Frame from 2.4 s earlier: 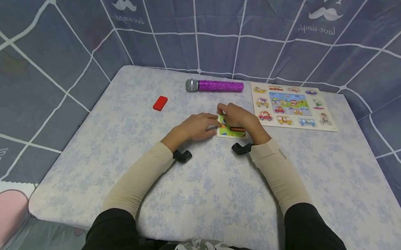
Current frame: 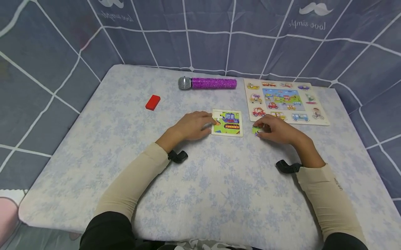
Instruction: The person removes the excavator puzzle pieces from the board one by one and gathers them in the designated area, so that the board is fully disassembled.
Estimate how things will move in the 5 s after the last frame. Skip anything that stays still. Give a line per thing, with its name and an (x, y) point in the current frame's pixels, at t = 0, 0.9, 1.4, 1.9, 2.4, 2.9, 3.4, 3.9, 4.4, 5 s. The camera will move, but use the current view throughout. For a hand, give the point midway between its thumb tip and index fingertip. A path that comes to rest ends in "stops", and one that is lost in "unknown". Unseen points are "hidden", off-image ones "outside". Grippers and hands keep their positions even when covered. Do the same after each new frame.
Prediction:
puzzle piece with excavator cab top: (228, 116) (228, 116) (226, 115) (226, 114) (228, 115) (227, 114) (227, 113) (262, 121) (269, 131) (268, 131)
right hand: (255, 131) (237, 123) (219, 116) (220, 117) (222, 117) (224, 113) (227, 111) (265, 120) (271, 130) (270, 130)

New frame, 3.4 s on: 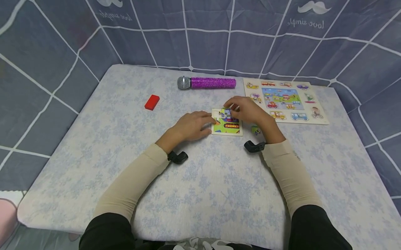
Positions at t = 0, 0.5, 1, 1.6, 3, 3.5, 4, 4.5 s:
puzzle piece with excavator cab top: (226, 112) (261, 120) (269, 130) stops
right hand: (226, 110) (265, 119) (271, 129) (270, 129) (268, 123) (230, 114) stops

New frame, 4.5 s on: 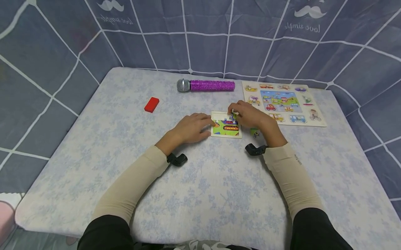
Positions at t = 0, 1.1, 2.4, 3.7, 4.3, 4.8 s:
green upper-right corner puzzle piece: (235, 114) (238, 109) (283, 133) stops
right hand: (230, 116) (231, 111) (278, 136) (216, 123) stops

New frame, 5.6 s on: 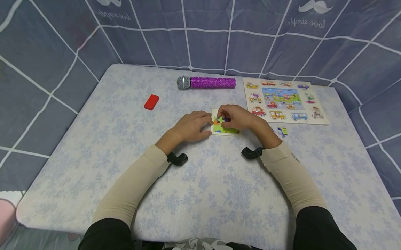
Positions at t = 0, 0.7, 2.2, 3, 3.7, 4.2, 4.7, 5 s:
puzzle piece with orange excavator bucket: (219, 121) (219, 121) (256, 143) stops
right hand: (218, 122) (220, 119) (261, 145) (258, 144) (259, 145) (259, 144) (257, 141) (249, 127)

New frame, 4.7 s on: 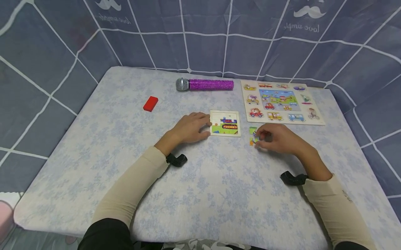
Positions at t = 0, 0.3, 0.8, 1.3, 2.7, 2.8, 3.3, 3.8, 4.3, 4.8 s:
center puzzle piece with purple excavator body: (225, 124) (225, 124) (224, 121) (225, 121) (225, 120) (225, 119) (235, 111) (264, 135) (267, 142) (267, 142)
right hand: (255, 141) (247, 128) (220, 122) (222, 122) (222, 122) (222, 121) (235, 114) (264, 136) (267, 146) (267, 146)

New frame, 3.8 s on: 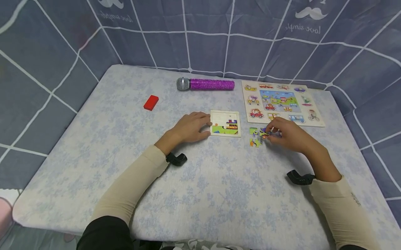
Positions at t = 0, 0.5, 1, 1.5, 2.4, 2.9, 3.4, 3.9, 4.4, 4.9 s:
center puzzle piece with purple excavator body: (265, 135) (268, 143) stops
puzzle piece with excavator rear and track: (234, 124) (234, 124) (234, 124) (234, 124) (234, 124) (233, 123) (233, 121) (239, 116) (273, 133) (281, 144)
right hand: (265, 136) (268, 146) (268, 147) (268, 146) (232, 125) (230, 124) (230, 124) (238, 117) (275, 134) (283, 147)

